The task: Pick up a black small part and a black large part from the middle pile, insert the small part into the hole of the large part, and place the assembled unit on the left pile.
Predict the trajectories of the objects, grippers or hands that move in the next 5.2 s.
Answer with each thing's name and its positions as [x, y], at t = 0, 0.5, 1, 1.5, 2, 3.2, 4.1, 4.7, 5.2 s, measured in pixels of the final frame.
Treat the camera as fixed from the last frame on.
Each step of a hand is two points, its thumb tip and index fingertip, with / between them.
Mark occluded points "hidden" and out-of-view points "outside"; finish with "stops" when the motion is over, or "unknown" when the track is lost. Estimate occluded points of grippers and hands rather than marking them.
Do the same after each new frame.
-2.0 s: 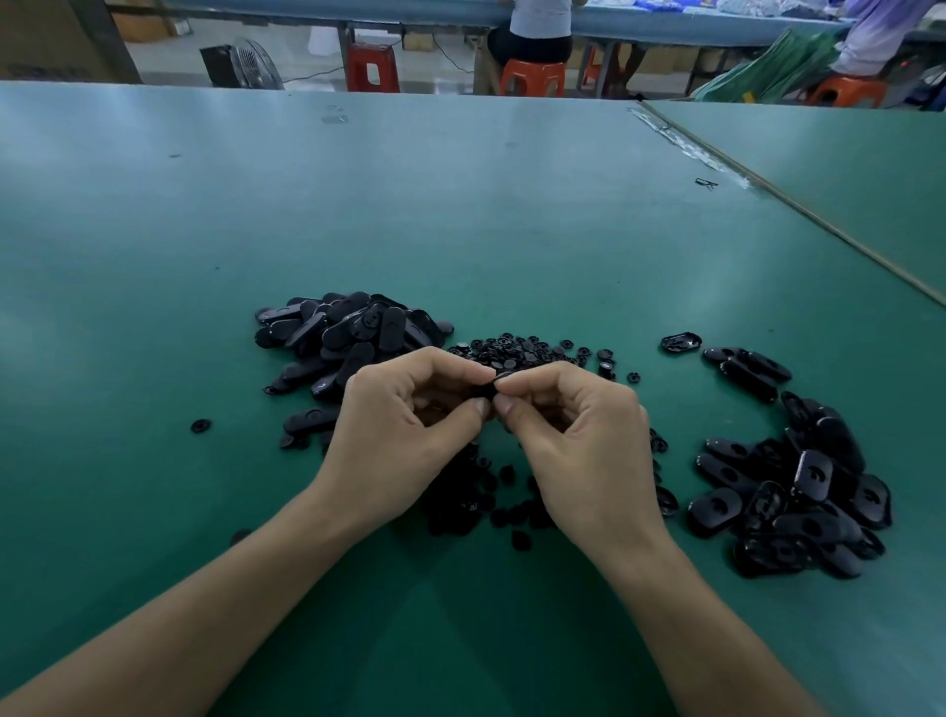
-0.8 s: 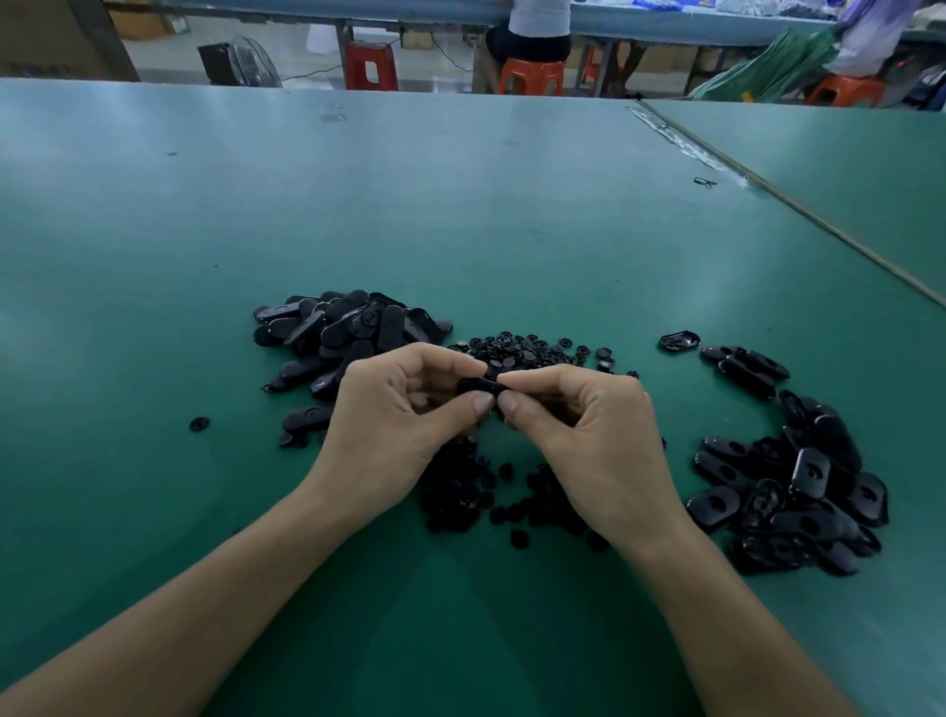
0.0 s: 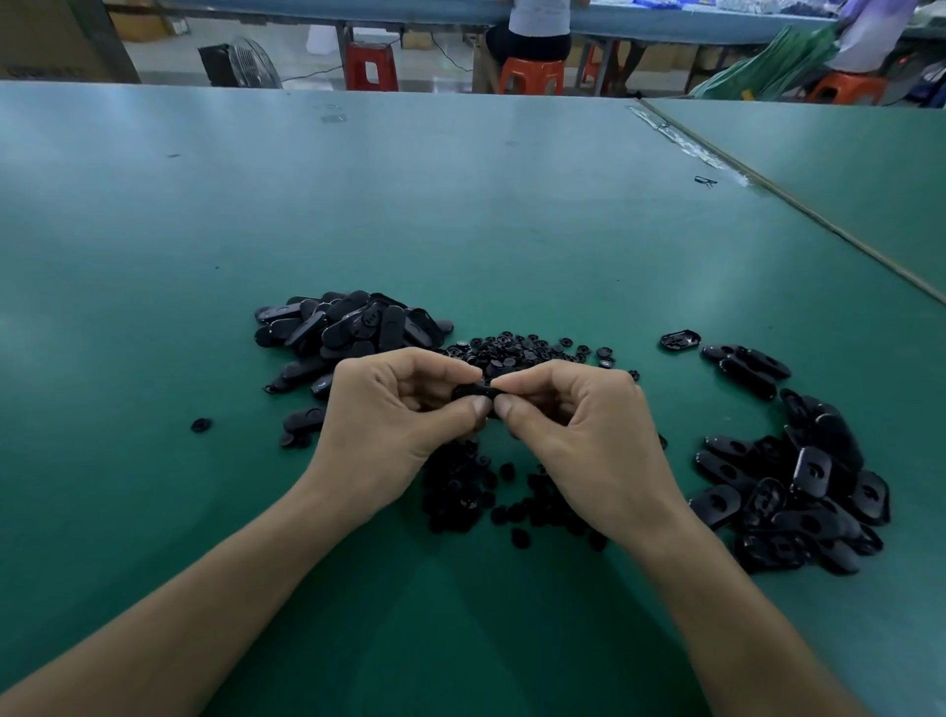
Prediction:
black oval plastic shell: [476, 392] [426, 335] [367, 318] stops
black oval plastic shell: [680, 340] [625, 342] [569, 345] [512, 347] [483, 377] stops
left hand: [487, 409]/[477, 380] [430, 352]/[424, 317] [426, 351]/[354, 280] [486, 381]/[478, 348] [467, 375]/[474, 356] [468, 385]/[466, 369] [477, 392]/[479, 370] [479, 399]/[481, 371] [479, 393]/[478, 361]
right hand: [495, 398]/[488, 389] [608, 348]/[592, 310] [670, 348]/[651, 342] [531, 340]/[525, 327] [500, 379]/[499, 370] [500, 385]/[489, 375] [487, 386]/[489, 387] [487, 393]/[479, 381] [489, 395]/[476, 357]

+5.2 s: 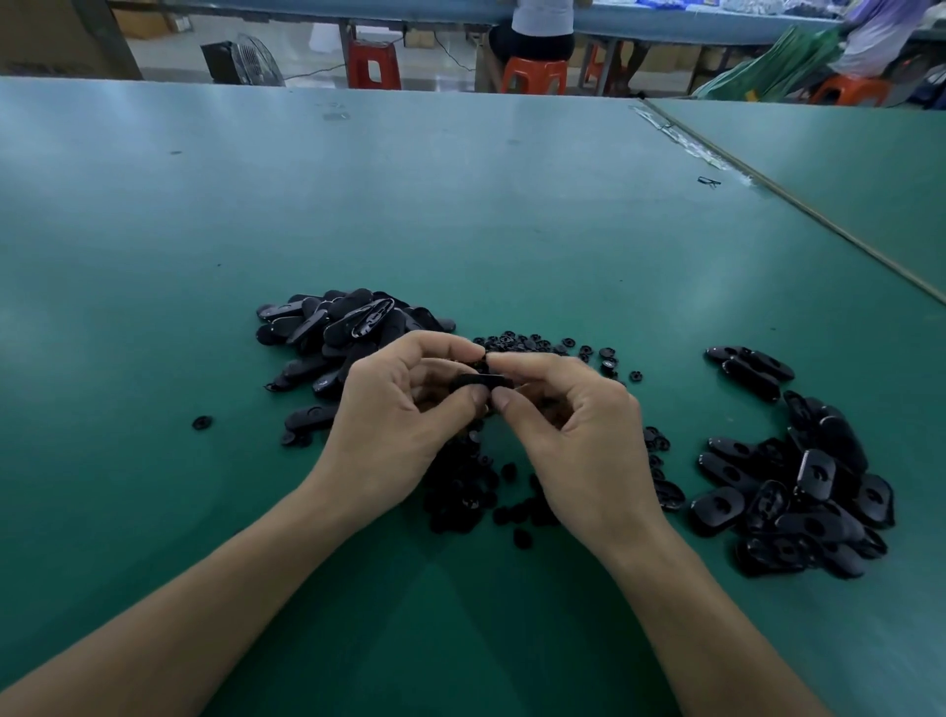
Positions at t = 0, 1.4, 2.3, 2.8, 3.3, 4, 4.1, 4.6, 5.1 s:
black oval plastic shell: [482, 381] [441, 347] [369, 304] stops
black oval plastic shell: hidden hidden hidden hidden [495, 379] [491, 379] [492, 375] [466, 366] [461, 375]
left hand: [482, 393]/[481, 360] [437, 356]/[436, 334] [461, 368]/[462, 360] [467, 371]/[464, 365] [504, 392]/[488, 358] [496, 393]/[495, 349] [502, 388]/[500, 343] [477, 363]/[458, 341] [474, 364]/[480, 346]
right hand: [492, 394]/[479, 356] [595, 355]/[593, 322] [641, 359]/[642, 352] [617, 363]/[630, 363] [503, 371]/[501, 357] [509, 373]/[488, 348] [520, 372]/[490, 336] [514, 394]/[510, 380] [529, 380]/[519, 353]

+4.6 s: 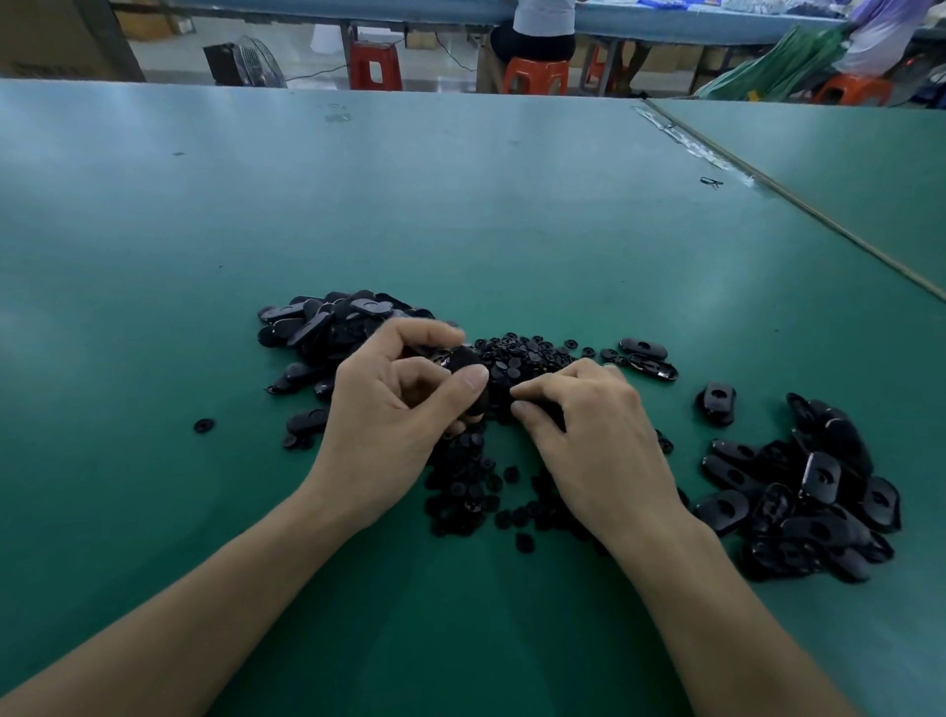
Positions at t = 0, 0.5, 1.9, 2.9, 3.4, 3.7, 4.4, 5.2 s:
black oval plastic shell: [467, 370] [462, 379] [485, 388] [488, 385] [495, 384] [488, 373] [482, 388] [471, 386]
left hand: [478, 367]/[459, 345] [475, 367]/[481, 350] [489, 403]/[493, 371] [492, 399]/[496, 369] [492, 398]/[495, 367] [477, 384]/[480, 358] [478, 392]/[492, 363] [487, 395]/[488, 365]
right hand: [515, 397]/[511, 383] [530, 383]/[521, 356] [502, 394]/[492, 388] [501, 391]/[494, 386] [513, 378]/[509, 376] [552, 357]/[525, 343] [500, 386]/[490, 380] [503, 393]/[491, 377]

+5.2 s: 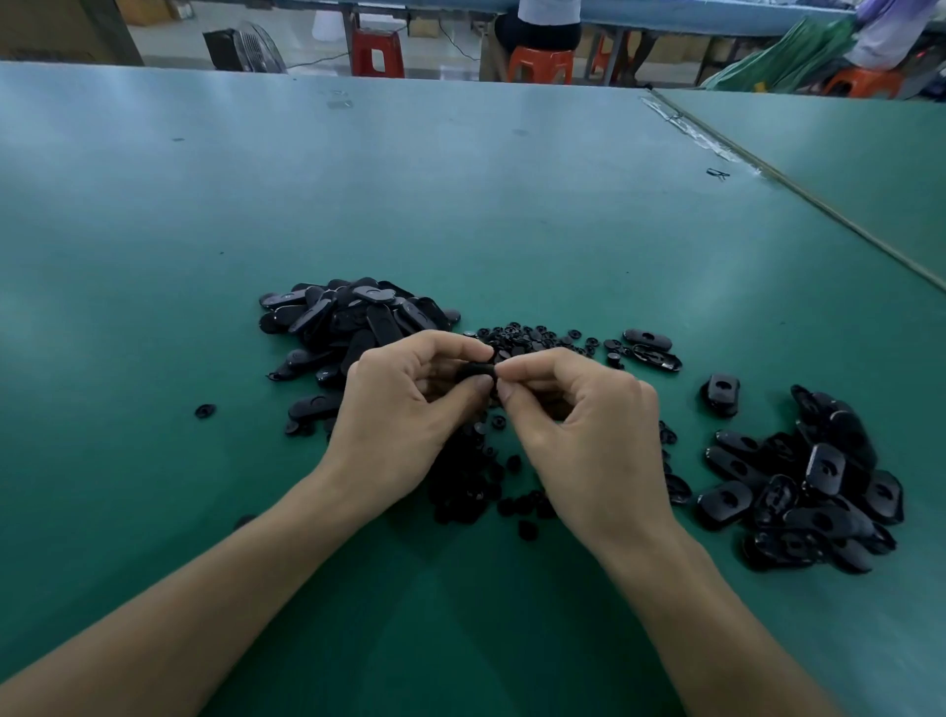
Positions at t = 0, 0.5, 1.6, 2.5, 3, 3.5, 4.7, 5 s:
black oval plastic shell: [475, 373] [494, 372] [415, 314] [378, 303] stops
black oval plastic shell: [656, 358] [656, 358] [650, 351] [504, 378] [501, 370] [471, 372] [489, 364] [486, 358]
left hand: [490, 383]/[491, 352] [498, 388]/[494, 356] [424, 334]/[411, 294] [496, 378]/[496, 363] [480, 369]/[489, 347] [498, 378]/[482, 348] [471, 357]/[470, 337] [472, 365]/[473, 339]
right hand: [507, 381]/[495, 365] [508, 389]/[499, 362] [653, 360]/[639, 328] [502, 382]/[507, 355] [515, 372]/[519, 365] [555, 364]/[533, 337] [532, 378]/[537, 379] [524, 372]/[520, 360]

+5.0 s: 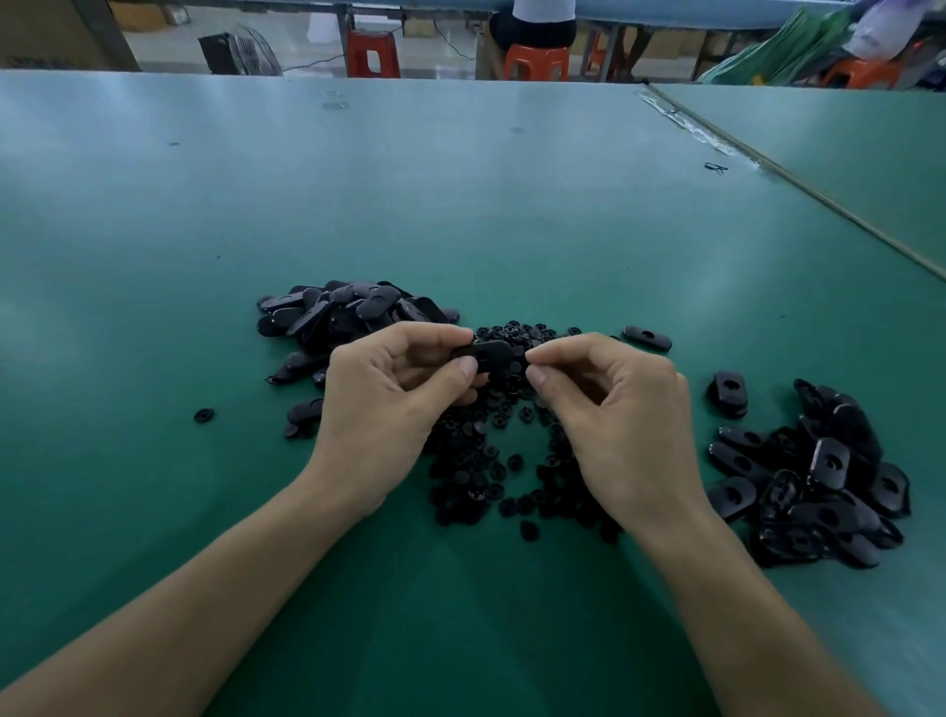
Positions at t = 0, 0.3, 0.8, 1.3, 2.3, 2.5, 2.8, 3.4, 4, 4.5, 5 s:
black oval plastic shell: [485, 356] [493, 365] [489, 371] [487, 373] [490, 380] [487, 381] [486, 386] [414, 312] [376, 291] stops
black oval plastic shell: [646, 339] [646, 339] [646, 339] [646, 339] [646, 339] [646, 339] [646, 339] [637, 337] [584, 330] [502, 364] [502, 373]
left hand: [471, 364]/[471, 338] [487, 377]/[486, 349] [495, 386]/[496, 354] [495, 386]/[499, 354] [502, 396]/[499, 363] [501, 399]/[495, 364] [498, 402]/[489, 363] [426, 338]/[413, 294] [467, 357]/[461, 321] [494, 379]/[492, 352] [485, 380]/[492, 342]
right hand: [524, 370]/[519, 358] [510, 369]/[513, 362] [500, 377]/[505, 375] [497, 387]/[494, 373] [505, 393]/[502, 377] [507, 390]/[502, 382] [503, 392]/[498, 382] [654, 355]/[611, 308] [566, 341]/[568, 317] [517, 364]/[523, 358] [520, 364]/[523, 354]

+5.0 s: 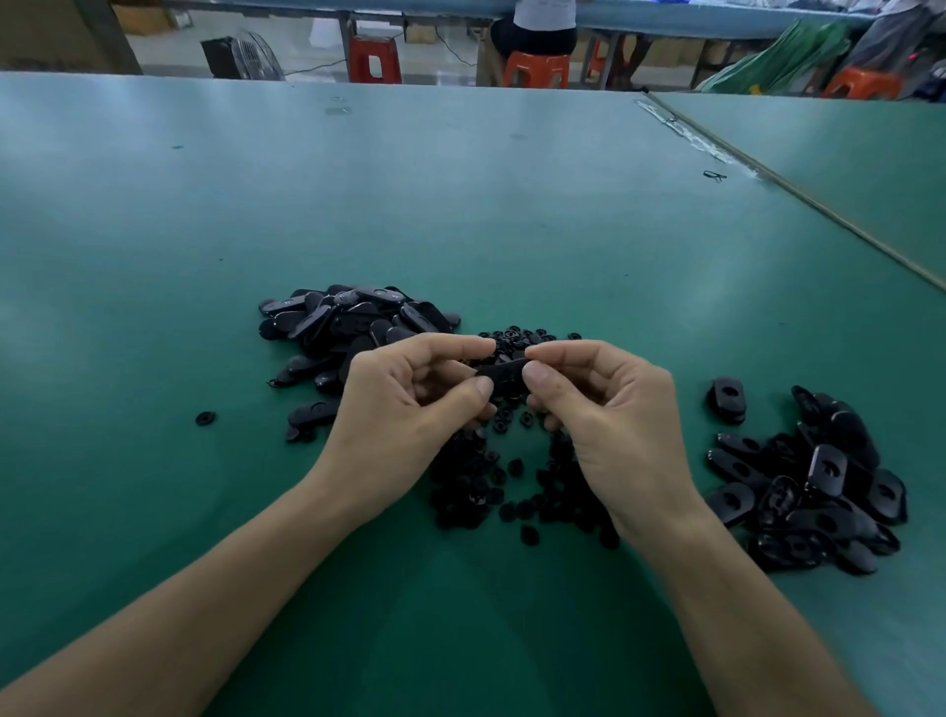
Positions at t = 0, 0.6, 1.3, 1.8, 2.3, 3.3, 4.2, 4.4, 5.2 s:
black oval plastic shell: [504, 375] [466, 364] [472, 351] [477, 357] [493, 369] [492, 387] [497, 378] [499, 380] [488, 382]
small black round plastic cap: hidden [495, 414] [518, 378] [509, 376] [510, 382] hidden hidden hidden hidden
left hand: [486, 383]/[494, 345] [481, 354]/[460, 351] [456, 349]/[458, 337] [464, 363]/[468, 341] [483, 383]/[488, 358] [498, 400]/[505, 376] [492, 392]/[489, 361] [500, 394]/[494, 364] [484, 387]/[484, 365]
right hand: [522, 367]/[524, 358] [489, 417]/[492, 394] [523, 371]/[527, 397] [520, 379]/[507, 367] [515, 380]/[511, 349] [507, 389]/[507, 387] [506, 394]/[494, 363] [507, 394]/[501, 374] [526, 376]/[519, 349]

